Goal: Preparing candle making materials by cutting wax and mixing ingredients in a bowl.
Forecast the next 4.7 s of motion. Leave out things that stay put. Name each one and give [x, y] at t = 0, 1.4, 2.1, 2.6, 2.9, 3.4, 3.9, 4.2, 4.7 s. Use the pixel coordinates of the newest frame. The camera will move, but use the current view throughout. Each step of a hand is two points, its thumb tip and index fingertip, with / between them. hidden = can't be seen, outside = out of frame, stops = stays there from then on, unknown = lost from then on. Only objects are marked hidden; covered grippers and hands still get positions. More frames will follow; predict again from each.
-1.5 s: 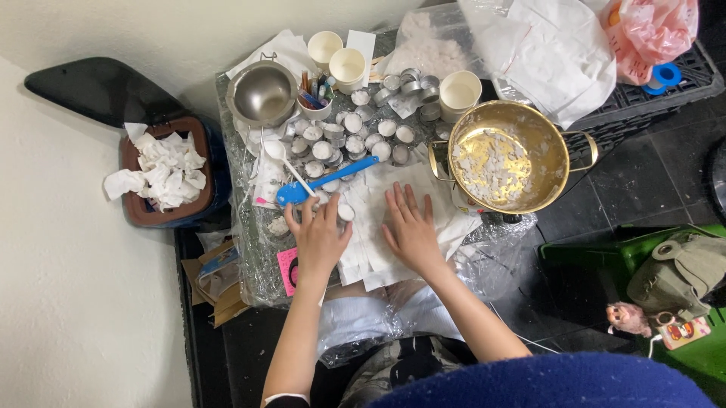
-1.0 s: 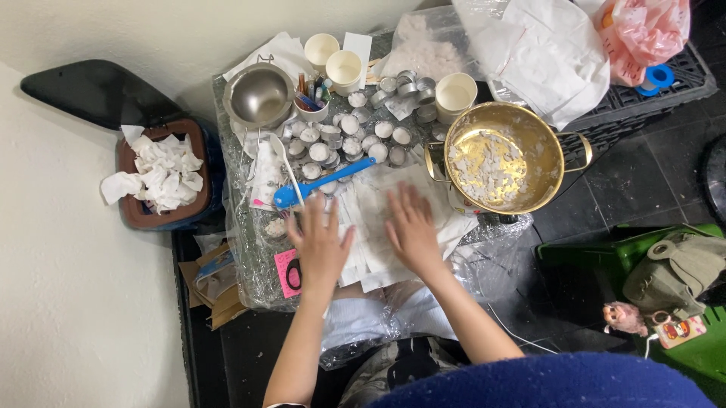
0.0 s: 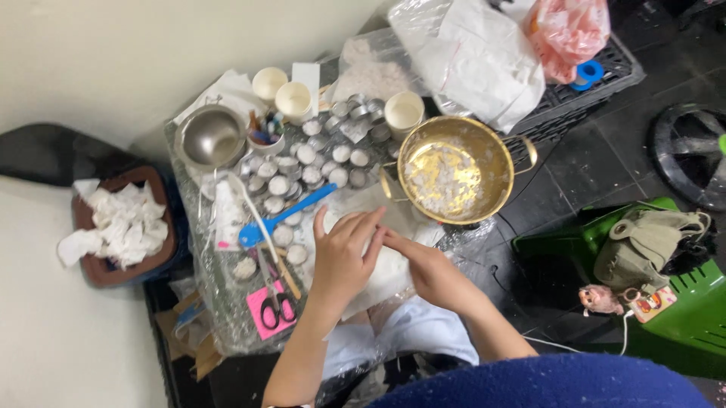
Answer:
white tissue sheet: hidden outside [561, 66] [343, 269] [343, 242] [341, 237] [345, 244] stops
left hand: [381, 233]/[381, 211] [560, 85]/[582, 50] [462, 86]/[470, 83] [311, 246]/[303, 241] [337, 243]/[322, 222] [362, 268]/[339, 234] [356, 248]/[337, 217] [350, 243]/[332, 214] [355, 262]/[348, 232]
right hand: [418, 266]/[383, 234] outside [609, 33]/[571, 28] [390, 247]/[391, 262] [378, 223]/[389, 226] [356, 253]/[345, 226] [357, 245]/[353, 214] [347, 238]/[341, 208] [367, 240]/[358, 215]

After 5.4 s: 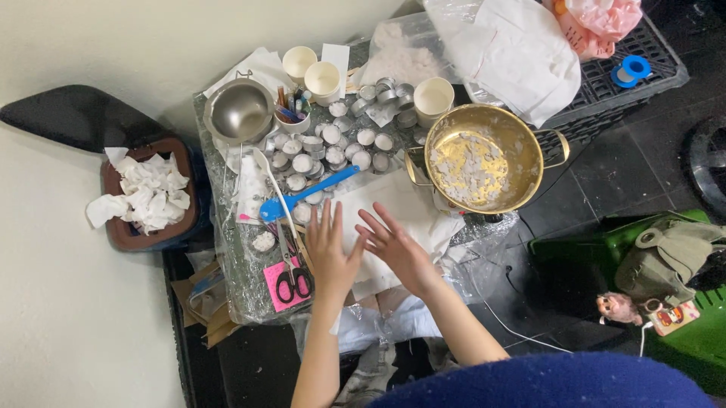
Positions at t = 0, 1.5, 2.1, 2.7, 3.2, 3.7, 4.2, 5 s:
long white plastic spoon: [277, 189] [267, 203] [368, 216] [539, 66] [475, 33] outside [438, 148] [480, 211]
clear plastic bag of wax flakes: [405, 54] [405, 54] [405, 54] [405, 54] [410, 51] [372, 19] [346, 174] [352, 223]
left hand: [368, 239]/[344, 205] [287, 242]/[283, 239] [384, 270]/[377, 257] [393, 207]/[388, 187] [383, 163]/[379, 148] [349, 148]/[342, 132] [301, 203]/[322, 194] [277, 238]/[296, 221]
right hand: [401, 229]/[374, 203] [383, 262]/[374, 246] [371, 242]/[374, 231] outside/[549, 18] [451, 16]/[471, 5] outside [421, 147]/[433, 153] [515, 195]/[502, 202]

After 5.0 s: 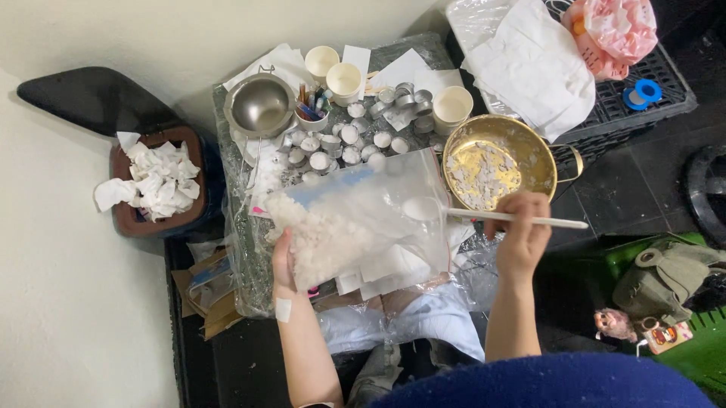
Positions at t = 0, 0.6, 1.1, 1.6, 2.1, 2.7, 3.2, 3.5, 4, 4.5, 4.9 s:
long white plastic spoon: [493, 215] [430, 215] [435, 218] [411, 223] [500, 184] [582, 187] [534, 182] [482, 177] [483, 178] [571, 170] [591, 181]
clear plastic bag of wax flakes: [361, 221] [356, 221] [358, 222] [363, 228] [413, 183] [420, 164] [429, 171] [414, 180] [418, 179] [422, 169] [424, 168]
left hand: [285, 231]/[304, 216] [288, 226]/[305, 213] [281, 228]/[305, 210] [322, 218]/[345, 203] [346, 176]/[366, 165] [349, 161]/[372, 150] [354, 164]/[375, 153] [354, 169]/[384, 162] [357, 169]/[385, 163] [351, 165]/[380, 155] [354, 164]/[382, 152]
right hand: [527, 202]/[514, 209] [444, 214]/[442, 213] [451, 211]/[444, 213] [419, 219]/[414, 219] [529, 172]/[520, 180] [594, 184]/[596, 188] [558, 177]/[552, 182] [492, 173]/[485, 176] [501, 159]/[487, 165] [604, 158]/[588, 167] [610, 182]/[604, 181]

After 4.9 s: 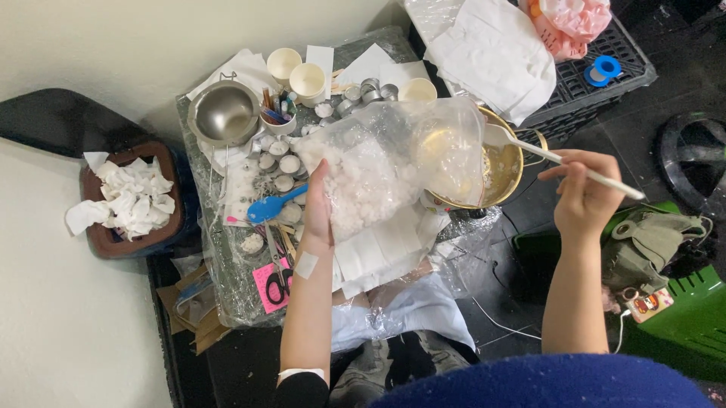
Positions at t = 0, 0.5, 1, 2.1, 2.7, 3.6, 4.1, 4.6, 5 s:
long white plastic spoon: [558, 160] [571, 155] [512, 163] [509, 160] [548, 165] [521, 171] [510, 175] [505, 175] [568, 157]
right hand: [576, 159]/[571, 159] [604, 146]/[587, 153] [533, 153]/[526, 158] [538, 146]/[525, 155] [560, 172]/[557, 171] [556, 159]/[537, 167] [542, 160]/[524, 171] [534, 155]/[521, 167] [598, 155]/[579, 157]

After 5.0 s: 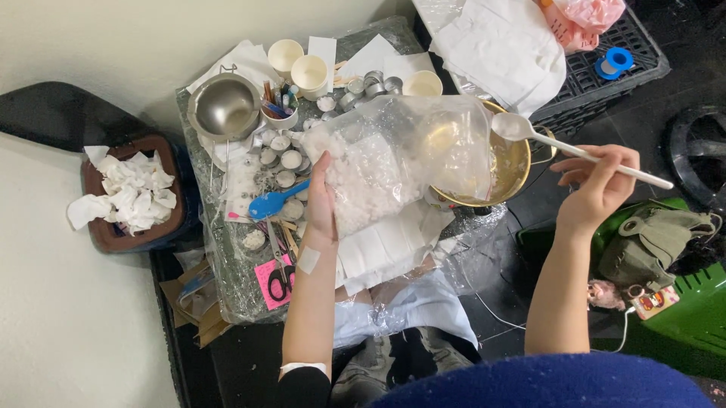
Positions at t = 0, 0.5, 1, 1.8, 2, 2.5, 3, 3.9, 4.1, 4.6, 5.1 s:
long white plastic spoon: [579, 152] [568, 154] [586, 166] [561, 157] [500, 157] [468, 174] [483, 164] [578, 168] [554, 163] [530, 165] [526, 161]
clear plastic bag of wax flakes: [397, 159] [402, 156] [398, 152] [397, 153] [406, 156] [403, 180] [409, 168] [403, 154] [409, 159] [427, 164] [432, 164]
left hand: [326, 154]/[352, 142] [330, 152]/[354, 141] [330, 151]/[358, 140] [327, 153]/[349, 141] [333, 153]/[357, 142] [357, 164]/[392, 159] [354, 158]/[384, 154] [336, 153]/[367, 144] [341, 155]/[367, 145] [356, 159]/[388, 154] [355, 158]/[388, 154]
right hand: [610, 150]/[590, 152] [592, 149]/[575, 153] [614, 160]/[590, 167] [586, 145]/[567, 153] [527, 147]/[513, 153] [476, 162]/[473, 173] [503, 146]/[489, 154] [598, 172]/[582, 172] [591, 155]/[571, 162] [548, 162]/[528, 162] [547, 154]/[529, 161]

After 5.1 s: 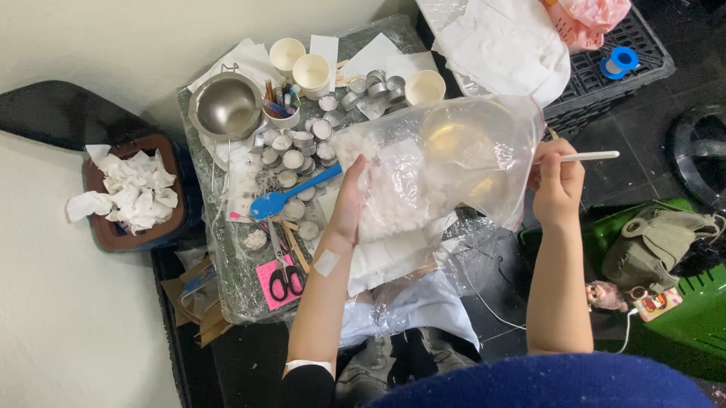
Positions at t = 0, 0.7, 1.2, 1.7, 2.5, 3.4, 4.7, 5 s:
long white plastic spoon: [531, 161] [467, 174] [507, 161] [533, 167] [502, 173] [510, 165] [501, 183] [461, 190]
clear plastic bag of wax flakes: [436, 163] [422, 175] [424, 161] [403, 153] [425, 169] [427, 165] [419, 176] [408, 185]
left hand: [359, 157]/[392, 153] [377, 156]/[411, 157] [355, 153]/[386, 148] [334, 150]/[360, 141] [358, 158]/[394, 155] [354, 159]/[384, 152] [354, 160]/[386, 153] [369, 166]/[404, 161]
right hand: [552, 154]/[533, 162] [481, 165]/[471, 169] [537, 149]/[517, 159] [559, 167]/[554, 170] [517, 164]/[503, 170] [539, 155]/[522, 160] [510, 176]/[501, 185] [474, 176]/[458, 184]

